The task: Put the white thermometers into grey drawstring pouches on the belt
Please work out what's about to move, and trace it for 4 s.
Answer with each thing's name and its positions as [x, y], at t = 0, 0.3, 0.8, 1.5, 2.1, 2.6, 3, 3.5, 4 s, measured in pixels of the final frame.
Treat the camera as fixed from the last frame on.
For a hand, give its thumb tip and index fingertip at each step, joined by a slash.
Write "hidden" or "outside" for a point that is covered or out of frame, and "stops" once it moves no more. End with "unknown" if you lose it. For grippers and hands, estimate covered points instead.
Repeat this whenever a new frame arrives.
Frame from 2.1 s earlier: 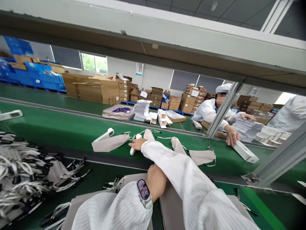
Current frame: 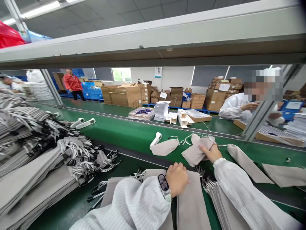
grey drawstring pouch: [197, 151] [287, 166] stops
white thermometer: [155, 141] [155, 141] [171, 134] hidden hidden hidden hidden hidden hidden
grey drawstring pouch: [192, 204] [192, 204] [192, 204] [185, 185] [203, 182] [203, 142] [237, 147] stops
grey drawstring pouch: hidden hidden hidden hidden [221, 203] [221, 203] [221, 203] [216, 191] [219, 187]
left hand: [192, 180]/[186, 170] [186, 177]/[185, 172] [182, 173]/[183, 170] [189, 150]/[186, 152] [198, 149]/[196, 165] [199, 173]/[201, 171] [183, 174]/[185, 170] [187, 168]/[185, 172] [188, 159]/[181, 166]
right hand: [201, 143]/[206, 138] [183, 139]/[185, 134] [172, 130]/[173, 126] [184, 144]/[184, 156] [200, 136]/[196, 144] [194, 136]/[199, 131] [187, 156]/[184, 151] [184, 171]/[186, 169] [182, 154]/[183, 164]

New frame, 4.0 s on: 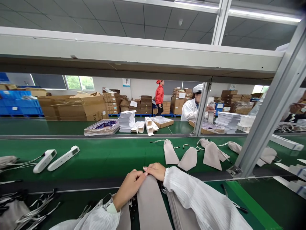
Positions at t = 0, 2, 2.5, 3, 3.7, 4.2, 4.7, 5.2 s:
white thermometer: [64, 158] [84, 154] [118, 155] hidden hidden hidden hidden hidden
grey drawstring pouch: [152, 204] hidden [137, 211] [134, 211] [132, 213] [160, 158] [173, 149] [173, 149]
white thermometer: [44, 161] [44, 161] [44, 161] [44, 161] [44, 161] [44, 161] [107, 160] [100, 155]
grey drawstring pouch: hidden hidden hidden hidden hidden [151, 210] [151, 210] [152, 202]
right hand: [143, 168]/[147, 178] [98, 156]/[104, 152] [146, 152]/[152, 136] [147, 159]/[148, 174] [147, 204]/[134, 193] [164, 159]/[166, 148] [116, 163]/[120, 151] [151, 148]/[156, 136]

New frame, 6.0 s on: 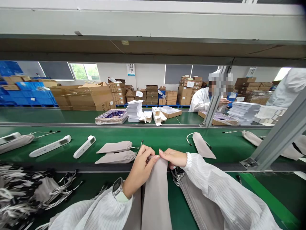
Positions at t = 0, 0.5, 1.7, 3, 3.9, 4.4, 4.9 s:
grey drawstring pouch: [156, 195] [177, 195] [192, 150] [192, 150] [192, 150] [192, 150] hidden
white thermometer: [85, 147] [85, 147] [85, 147] [120, 142] hidden hidden hidden
grey drawstring pouch: hidden [156, 172] [166, 206] hidden [147, 198] [157, 191] hidden
left hand: [157, 155]/[155, 161] [168, 174]/[160, 201] [155, 181]/[155, 173] unknown
right hand: [157, 149]/[161, 167] [175, 135]/[177, 143] [163, 186]/[159, 172] [122, 145]/[125, 143] [159, 148]/[159, 159] [158, 175]/[148, 166] unknown

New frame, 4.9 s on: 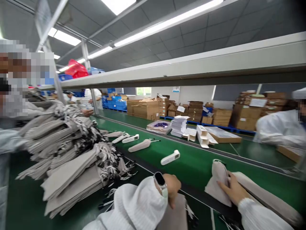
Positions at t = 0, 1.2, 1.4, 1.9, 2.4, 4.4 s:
white thermometer: [170, 157] [211, 162] [206, 163] hidden hidden hidden
grey drawstring pouch: hidden [206, 210] [202, 204] [211, 215] [207, 178] hidden
white thermometer: [131, 139] [131, 139] [131, 139] [131, 139] [131, 139] [177, 155]
grey drawstring pouch: hidden hidden hidden hidden [213, 224] [196, 198]

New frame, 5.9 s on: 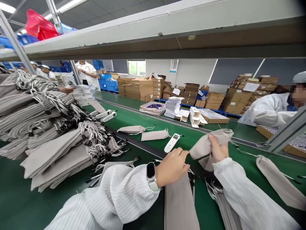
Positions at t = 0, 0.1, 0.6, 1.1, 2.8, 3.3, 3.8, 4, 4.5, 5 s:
grey drawstring pouch: hidden [204, 149] [212, 151] hidden hidden hidden hidden hidden hidden hidden
white thermometer: [172, 142] [172, 142] [179, 149] [209, 140] hidden hidden outside [91, 172] [102, 181] [102, 181]
grey drawstring pouch: [181, 203] [181, 203] [181, 203] [190, 198] hidden hidden [186, 186] [186, 186] [186, 186] [193, 200]
left hand: [189, 166]/[189, 160] [183, 171]/[181, 166] [176, 166]/[180, 166] [187, 163]/[184, 166] unknown

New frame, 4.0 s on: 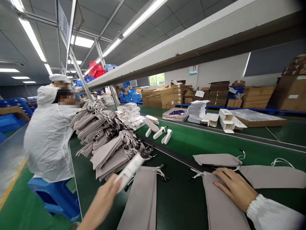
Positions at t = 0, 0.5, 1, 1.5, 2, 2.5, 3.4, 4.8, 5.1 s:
white thermometer: [130, 170] [138, 179] stops
grey drawstring pouch: [224, 203] [224, 203] [234, 220] [234, 224] outside outside [228, 227] outside outside
white thermometer: [168, 136] [168, 136] [168, 136] [186, 138] [199, 148] [211, 153] [204, 158] outside [268, 168]
left hand: [119, 180]/[119, 186] [184, 176]/[186, 170] [212, 195]/[214, 191] [207, 192]/[208, 194] [206, 185]/[208, 190] [211, 191]/[209, 200] [197, 161]/[197, 154] [213, 194]/[219, 189] [227, 204]/[222, 208]
right hand: [216, 182]/[212, 175] [218, 181]/[216, 184] [213, 176]/[214, 178] [182, 142]/[184, 142] [206, 154]/[203, 147] [212, 143]/[214, 149] [216, 170]/[209, 165] outside [286, 146]/[284, 141]

